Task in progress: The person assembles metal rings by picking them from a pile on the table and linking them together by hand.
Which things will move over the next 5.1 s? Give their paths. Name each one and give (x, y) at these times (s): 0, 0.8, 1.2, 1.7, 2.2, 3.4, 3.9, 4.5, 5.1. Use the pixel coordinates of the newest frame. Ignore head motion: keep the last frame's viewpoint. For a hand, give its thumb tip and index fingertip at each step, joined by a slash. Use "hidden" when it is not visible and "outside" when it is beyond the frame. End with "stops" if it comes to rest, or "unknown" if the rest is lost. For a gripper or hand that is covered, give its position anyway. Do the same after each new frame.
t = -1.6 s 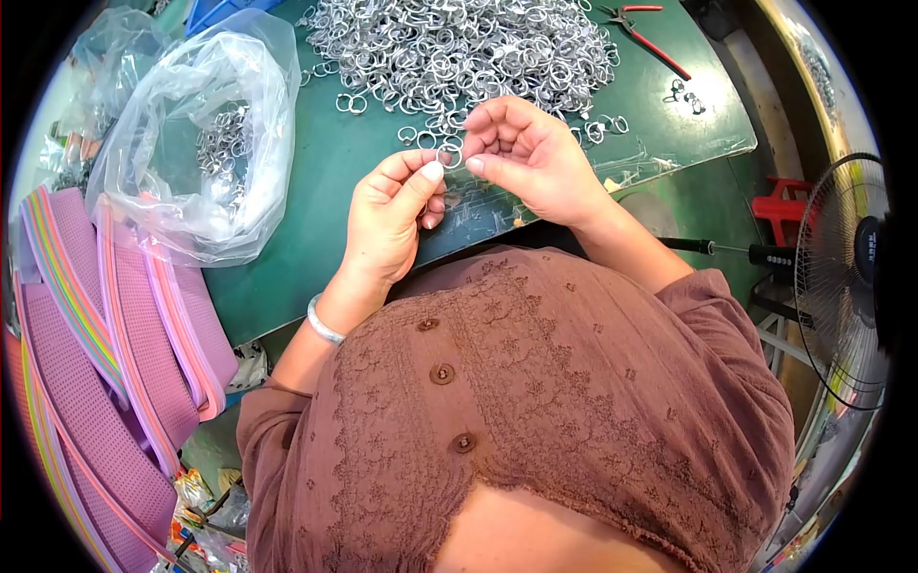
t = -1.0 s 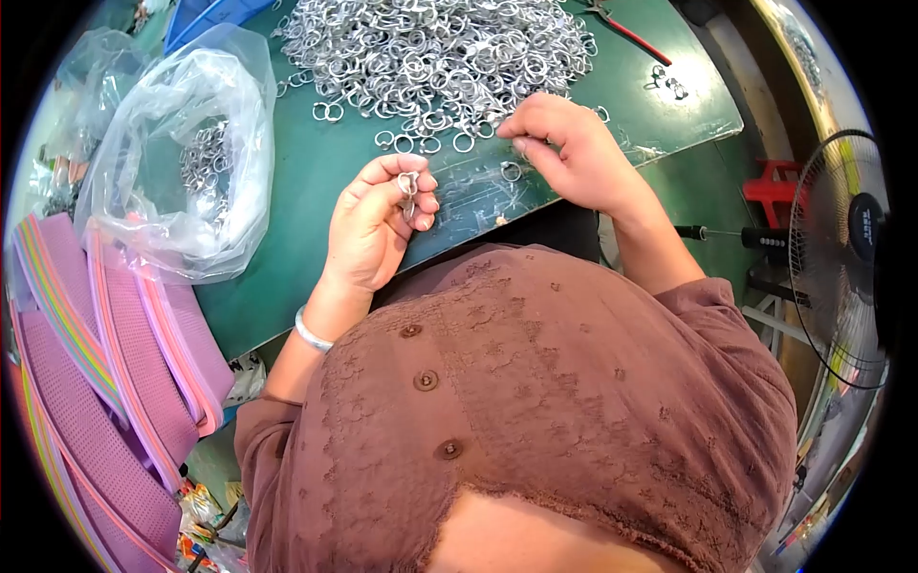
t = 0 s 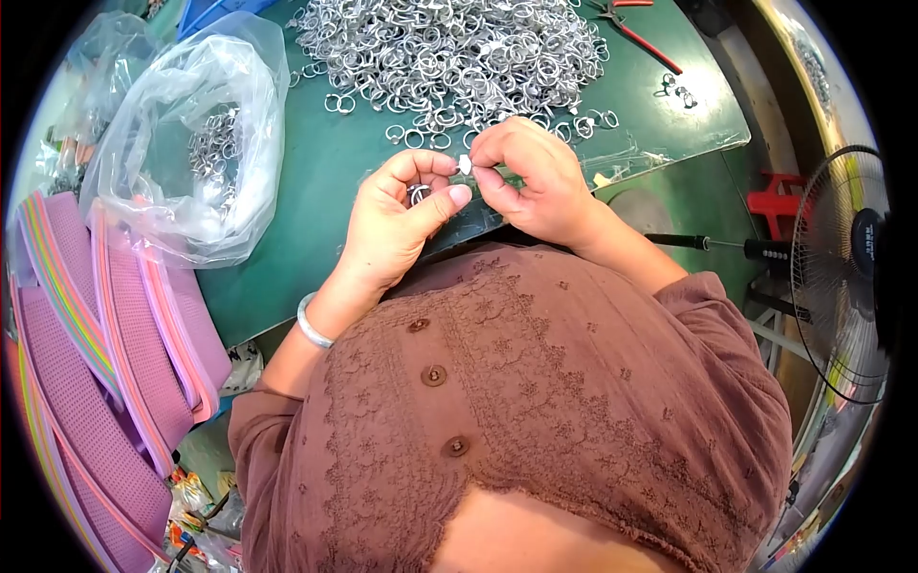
bunch of silver rings: (417, 195) (416, 189) (421, 194) (427, 200) (433, 206) hidden (435, 211) (441, 207) (450, 209)
silver metal ring: (465, 165) (462, 161) (455, 161) (448, 169) (433, 172) hidden hidden hidden hidden
silver metal ring: hidden hidden hidden (518, 141) (521, 140) (469, 159) (454, 163) (453, 176) hidden
silver metal ring: hidden hidden hidden hidden hidden hidden (544, 155) (544, 155) (522, 151)
left hand: (463, 190)/(455, 169) (452, 175)/(454, 176) (447, 173)/(456, 163) (444, 173)/(457, 164) (433, 178)/(452, 159) (452, 166)/(463, 168) (447, 164)/(463, 157) (448, 171)/(467, 159) (462, 173)/(471, 174)
right hand: (480, 171)/(491, 166) (473, 177)/(475, 148) (475, 174)/(470, 133) (530, 136)/(523, 119) (540, 152)/(537, 138) (480, 173)/(477, 147) (504, 161)/(501, 133) (572, 156)/(565, 140) (537, 157)/(541, 146)

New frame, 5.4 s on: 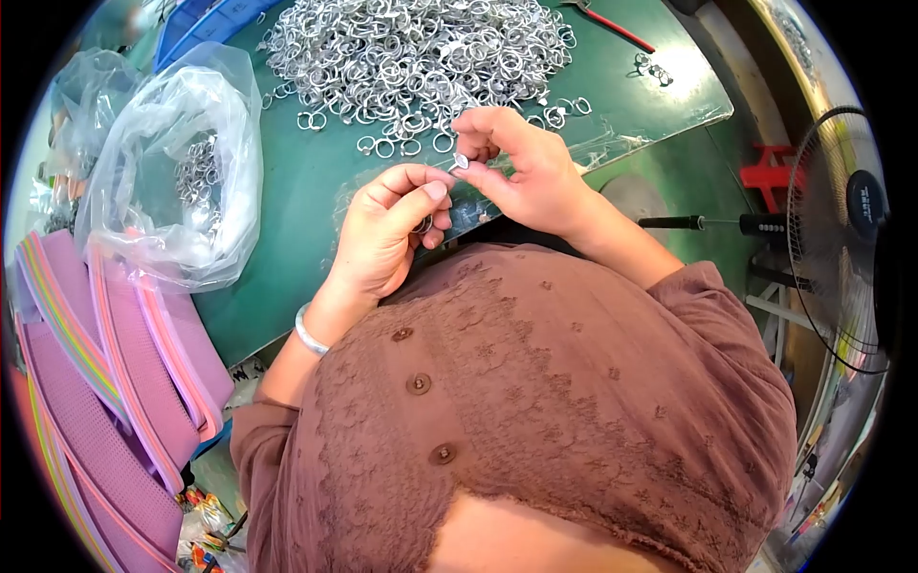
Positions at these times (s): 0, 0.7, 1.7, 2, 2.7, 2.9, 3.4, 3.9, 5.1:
bunch of silver rings: (423, 225) hidden (389, 192) (392, 192) (404, 211) (406, 205) hidden hidden (407, 212)
silver metal ring: (459, 162) (428, 169) (417, 172) (420, 172) (409, 184) (407, 191) hidden hidden hidden
silver metal ring: hidden hidden (512, 141) (516, 146) (520, 148) (514, 149) (448, 160) (439, 168) (407, 184)
left hand: (438, 184)/(444, 180) (425, 177)/(429, 179) (413, 181)/(423, 164) (418, 181)/(427, 164) (407, 180)/(418, 161) (406, 184)/(420, 163) (432, 182)/(440, 181) (432, 179)/(434, 183) (409, 187)/(421, 171)
right hand: (466, 165)/(459, 131) (451, 169)/(425, 128) (513, 145)/(504, 123) (521, 152)/(514, 131) (533, 146)/(528, 134) (525, 151)/(524, 143) (463, 159)/(463, 151) (452, 174)/(452, 170) (539, 134)/(534, 114)

